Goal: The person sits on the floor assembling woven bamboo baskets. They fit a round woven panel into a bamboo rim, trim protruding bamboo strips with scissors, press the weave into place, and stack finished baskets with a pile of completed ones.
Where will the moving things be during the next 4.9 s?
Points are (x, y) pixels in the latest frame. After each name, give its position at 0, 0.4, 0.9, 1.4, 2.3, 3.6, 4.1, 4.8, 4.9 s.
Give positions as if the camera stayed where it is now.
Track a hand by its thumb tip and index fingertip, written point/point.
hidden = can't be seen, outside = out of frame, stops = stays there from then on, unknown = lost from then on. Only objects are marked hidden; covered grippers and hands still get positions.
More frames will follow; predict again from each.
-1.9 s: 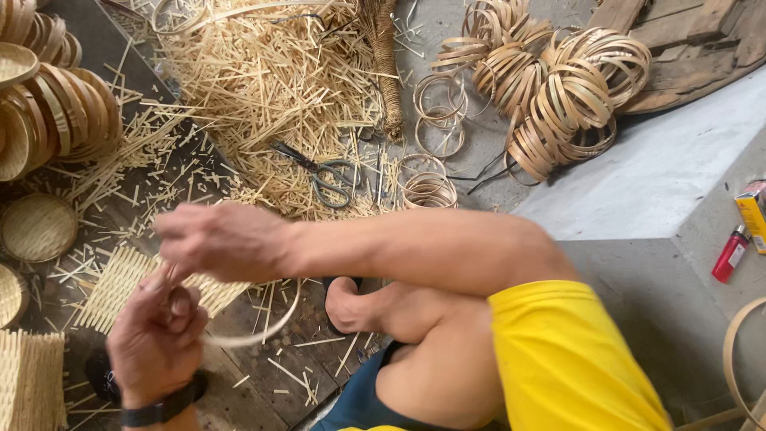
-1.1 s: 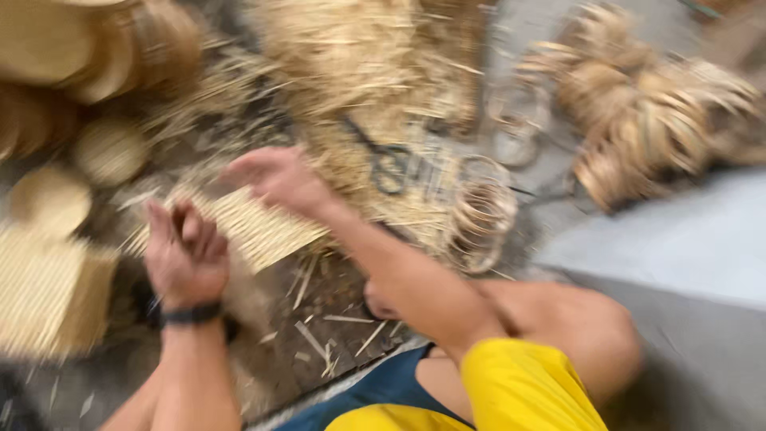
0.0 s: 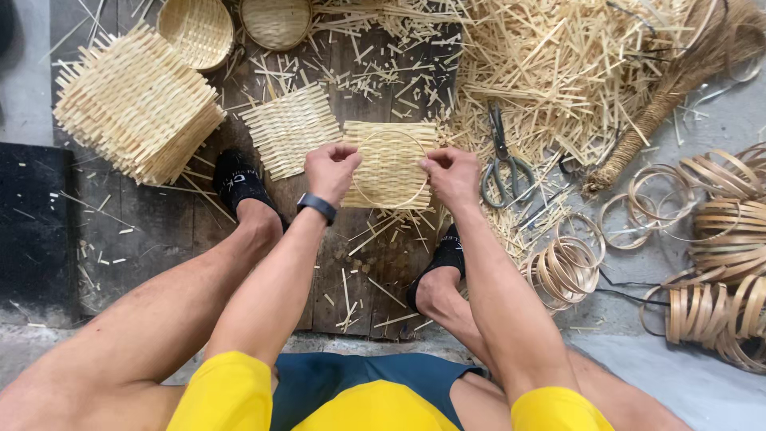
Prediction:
bamboo rim ring: (390, 168) (387, 171) (396, 167) (390, 170) (386, 174) (410, 151) (380, 161) (392, 162) (393, 163)
woven bamboo panel: (390, 165) (390, 165) (390, 165) (390, 165) (404, 162) (424, 152) (389, 159) (399, 161) (399, 162)
round wooden mold with block handle: hidden hidden hidden hidden hidden (401, 140) (381, 162) (393, 166) (394, 166)
large metal scissors: (503, 160) (503, 160) (503, 160) (503, 160) (503, 160) (503, 160) (497, 165) (437, 205) (458, 198)
left hand: (360, 150)/(358, 144) (358, 155)/(355, 150) (365, 154)/(357, 149) (363, 161)/(355, 151) (387, 128)/(389, 124) (398, 162)/(397, 163) (404, 180)/(385, 150) (405, 182)/(405, 157) (407, 189)/(403, 155)
right hand: (422, 159)/(427, 154) (420, 161)/(421, 153) (423, 155)/(425, 148) (420, 162)/(423, 155) (371, 193)/(373, 193) (569, 164)/(571, 167) (490, 199)/(508, 185) (422, 219)/(428, 236) (438, 215)/(447, 232)

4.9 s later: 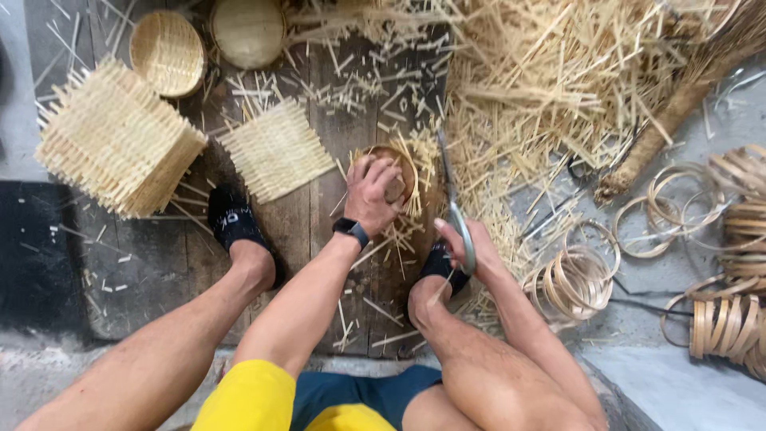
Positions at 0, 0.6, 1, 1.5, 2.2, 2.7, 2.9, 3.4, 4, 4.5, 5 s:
bamboo rim ring: (385, 175) (396, 181) (392, 181) (394, 181) (386, 182) (390, 181) (387, 182) (389, 184) (388, 184) (401, 204) (397, 196)
round wooden mold with block handle: (387, 178) (396, 184) (391, 185) (395, 182) (386, 183) (390, 184) (387, 184) (391, 186) (386, 186) (401, 208) (397, 194)
large metal scissors: (455, 210) (459, 190) (459, 187) (450, 180) (451, 182) (447, 179) (451, 181) (454, 184) (497, 174) (503, 179) (503, 179)
left hand: (402, 200)/(395, 167) (408, 207)/(388, 168) (389, 210)/(396, 169) (393, 204)/(382, 164) (401, 207)/(371, 162) (398, 211)/(385, 158) (392, 212)/(374, 159) (377, 212)/(395, 175) (378, 165)/(368, 150) (404, 171)/(403, 165) (375, 194)/(384, 195)
right hand: (435, 227)/(447, 243) (475, 203)/(488, 197) (468, 199)/(485, 191) (466, 195)/(485, 187) (461, 195)/(483, 189) (459, 197)/(479, 182) (470, 187)/(482, 185) (469, 195)/(486, 187) (498, 204)/(524, 183) (422, 192)/(425, 193) (417, 204)/(419, 206)

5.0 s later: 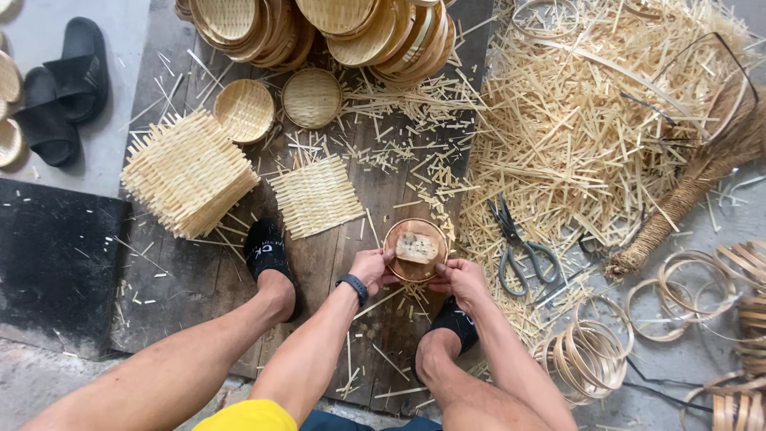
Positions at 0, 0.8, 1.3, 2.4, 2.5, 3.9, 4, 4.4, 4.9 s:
bamboo rim ring: (415, 250) (434, 239) outside hidden hidden hidden hidden hidden hidden
woven bamboo panel: hidden (434, 239) outside hidden hidden hidden hidden hidden hidden
woven bamboo panel: (316, 196) (316, 196) (316, 196) (316, 182) (315, 173) (408, 242) stops
bamboo rim ring: hidden hidden hidden hidden hidden (595, 328) (595, 328) (551, 287) (461, 317)
round wooden mold with block handle: (415, 249) (437, 250) (456, 260) (411, 242) (412, 242) hidden hidden hidden hidden
left hand: (396, 246)/(403, 249) (431, 231)/(433, 223) outside (325, 218)/(322, 197) (325, 213)/(327, 200) (347, 223)/(321, 203) (340, 218)/(314, 199) (415, 221)/(414, 212) (431, 223)/(455, 263)
right hand: (434, 260)/(435, 263) (428, 260)/(434, 256) (473, 266)/(455, 266) (444, 246)/(439, 244) (453, 244)/(448, 241) (610, 298)/(616, 301) (616, 319)/(639, 320) (586, 271)/(586, 278) (460, 277)/(463, 266)

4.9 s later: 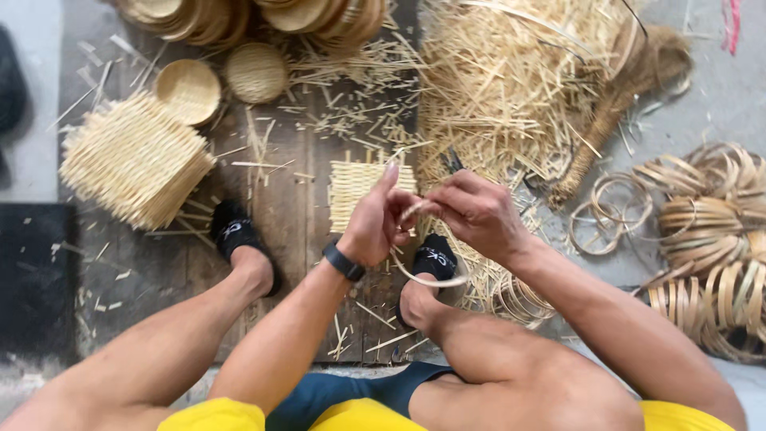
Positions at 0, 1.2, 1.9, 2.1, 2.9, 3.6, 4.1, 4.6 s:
woven bamboo panel: (365, 195) (365, 195) (365, 195) (365, 195) (365, 195) (382, 195) (384, 196) (378, 201)
bamboo rim ring: (431, 244) (384, 208) (375, 204) (372, 205) (374, 202) (379, 208) stops
left hand: (392, 167)/(419, 202) (371, 153)/(352, 171) (340, 193)/(346, 180) (340, 195)/(338, 187) (346, 191)/(341, 185) (387, 180)/(385, 167) (384, 170)/(383, 171) (383, 171)/(380, 173)
right hand: (425, 208)/(426, 196) (411, 159)/(435, 182) (402, 196)/(406, 191) (402, 199)/(405, 194) (402, 196)/(404, 191) (371, 226)/(372, 245) (389, 216)/(381, 229) (397, 186)/(402, 193)

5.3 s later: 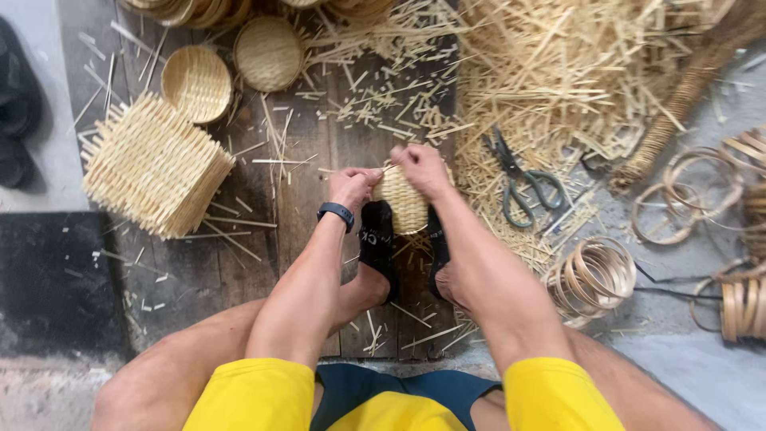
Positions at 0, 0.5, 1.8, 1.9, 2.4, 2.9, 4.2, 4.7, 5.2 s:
woven bamboo panel: (407, 194) (418, 172) (410, 191) stops
bamboo rim ring: (407, 198) (417, 174) (409, 191) stops
round wooden mold with block handle: hidden (414, 165) (410, 191) (409, 191) (415, 193) stops
large metal scissors: (517, 177) (517, 177) (478, 217) (481, 216) (476, 193) (469, 188) (483, 190) (490, 198) (472, 193)
left hand: (383, 168)/(379, 170) (403, 193)/(423, 183) (398, 207)/(407, 174) (411, 210)/(407, 174) (430, 211)/(424, 177) (429, 213)/(436, 188) (422, 213)/(421, 178) (425, 212)/(422, 177) (412, 217)/(427, 187)
right hand: (392, 147)/(401, 158) (573, 193)/(582, 183) (461, 234)/(476, 245) (469, 228)/(493, 221) (486, 203)/(502, 197) (486, 200)/(499, 191) (487, 210)/(510, 194) (487, 213)/(518, 201) (487, 206)/(503, 198)

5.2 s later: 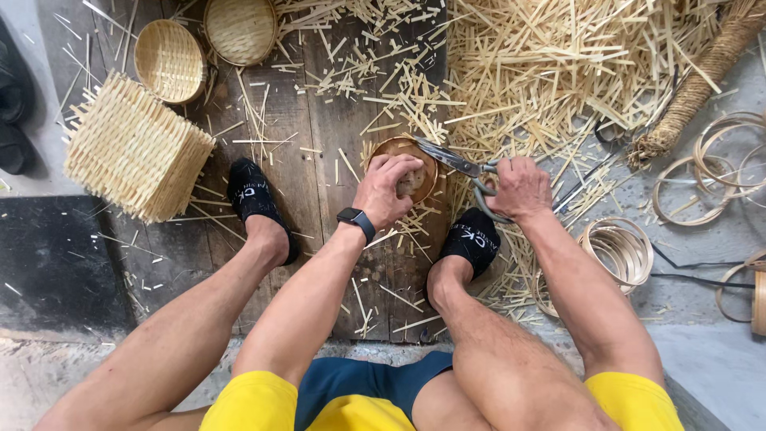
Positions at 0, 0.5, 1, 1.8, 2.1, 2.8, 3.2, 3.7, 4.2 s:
woven bamboo panel: (402, 170) (397, 164) hidden hidden hidden hidden hidden (410, 172) (425, 174)
bamboo rim ring: (402, 170) (397, 164) (402, 165) (401, 170) (400, 175) (408, 196) (404, 186) (410, 172) (425, 171)
round wooden mold with block handle: (405, 174) (397, 167) (402, 166) (403, 171) (401, 177) (408, 196) (402, 183) (413, 182) (422, 194)
large metal scissors: (470, 170) (477, 161) (473, 163) (489, 157) (508, 142) (513, 148) stops
left hand: (403, 197)/(418, 165) (415, 192)/(404, 154) (415, 187)/(393, 146) (393, 187)/(411, 154) (389, 142)/(383, 132) (389, 166)/(389, 157) (388, 197)/(393, 195) (386, 190)/(388, 165) (409, 179)/(412, 160)
right hand: (489, 183)/(506, 174) (487, 177)/(513, 170) (478, 176)/(505, 169) (499, 177)/(518, 168) (488, 177)/(516, 150) (436, 192)/(436, 187) (425, 197)/(432, 200) (436, 192)/(440, 180) (420, 211)/(439, 187)

